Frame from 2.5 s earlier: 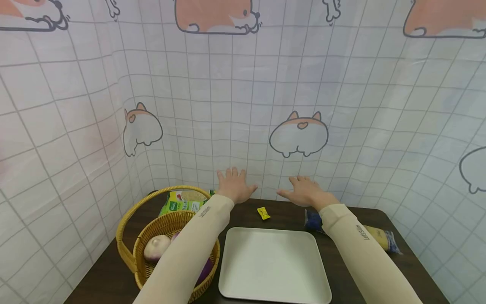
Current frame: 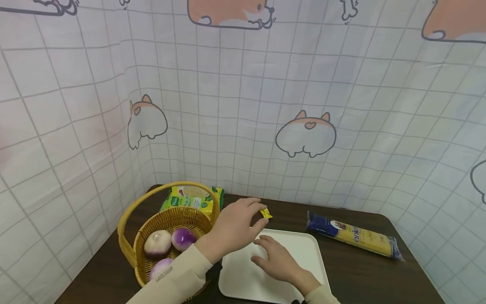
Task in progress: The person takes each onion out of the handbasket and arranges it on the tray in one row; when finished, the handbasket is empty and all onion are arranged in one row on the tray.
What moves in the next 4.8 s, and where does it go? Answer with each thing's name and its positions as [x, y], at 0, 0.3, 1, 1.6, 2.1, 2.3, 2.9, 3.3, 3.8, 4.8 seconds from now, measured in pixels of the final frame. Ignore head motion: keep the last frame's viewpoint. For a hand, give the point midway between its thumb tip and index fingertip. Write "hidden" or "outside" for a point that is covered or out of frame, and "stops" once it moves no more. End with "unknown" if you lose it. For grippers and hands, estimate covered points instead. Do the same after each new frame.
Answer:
dark purple onion: [202, 267] [202, 267] [202, 267] [202, 267] [202, 267] [197, 266] [195, 267] [194, 268] [200, 256] [239, 246]
left hand: [263, 211] [231, 193] [152, 181] [135, 209] [148, 224] stops
right hand: [252, 243] [241, 251] [219, 264] [208, 262] [200, 257] [197, 257] [193, 261] [192, 261] [198, 248] [239, 238]

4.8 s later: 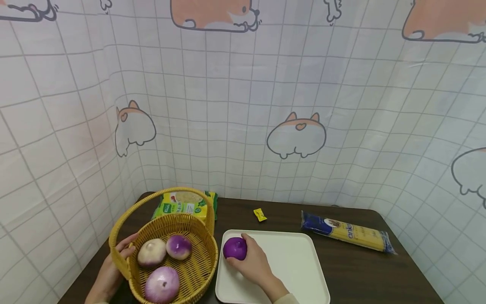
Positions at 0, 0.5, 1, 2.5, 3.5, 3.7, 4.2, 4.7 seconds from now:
right hand: [235, 241] [231, 244] [230, 244] [216, 239] [166, 271] [162, 275] stops

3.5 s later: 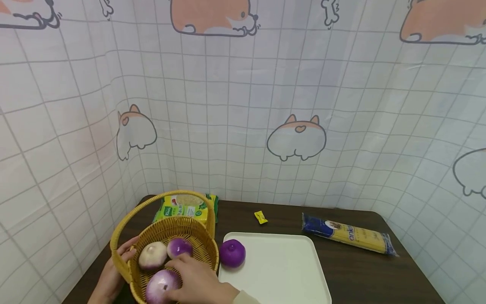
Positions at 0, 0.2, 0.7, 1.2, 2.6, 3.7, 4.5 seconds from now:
purple and lilac onion: [162, 288] [161, 288] [161, 288] [162, 287] [168, 269] [214, 255] [252, 241]
right hand: [167, 274] [163, 278] [162, 280] [163, 279] [170, 262] [213, 249] [249, 237]

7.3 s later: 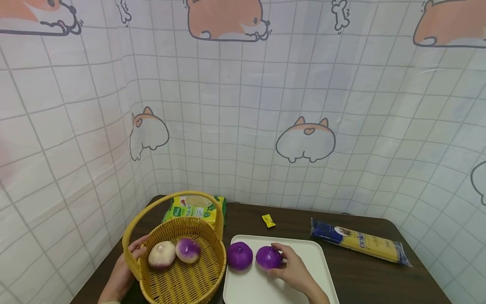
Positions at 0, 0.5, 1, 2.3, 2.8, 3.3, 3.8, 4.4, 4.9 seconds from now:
right hand: [268, 253] [266, 255] [266, 255] [265, 253] [269, 247] [255, 242] [216, 252] [198, 247] [192, 244]

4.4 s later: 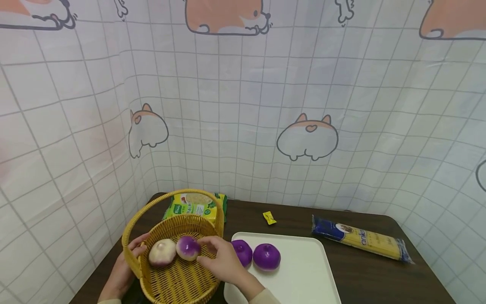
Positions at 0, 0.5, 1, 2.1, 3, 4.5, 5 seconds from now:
white and purple onion: [188, 247] [188, 247] [187, 248] [184, 262] [193, 250] [256, 248] [275, 241]
right hand: [198, 245] [192, 242] [187, 242] [182, 259] [191, 246] [254, 241] [272, 235]

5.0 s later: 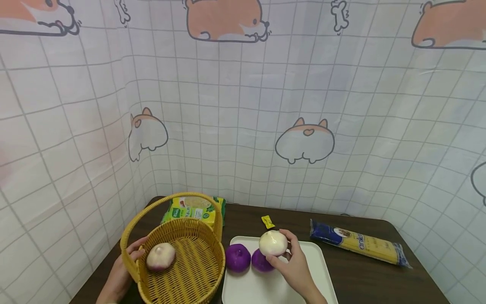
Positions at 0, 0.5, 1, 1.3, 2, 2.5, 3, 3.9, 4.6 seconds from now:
white and purple onion: [273, 244] [291, 248] [296, 258] [298, 262] [292, 263] stops
right hand: [271, 238] [286, 240] [292, 250] [294, 255] [289, 257] [289, 257] [291, 255] [247, 252] [189, 272]

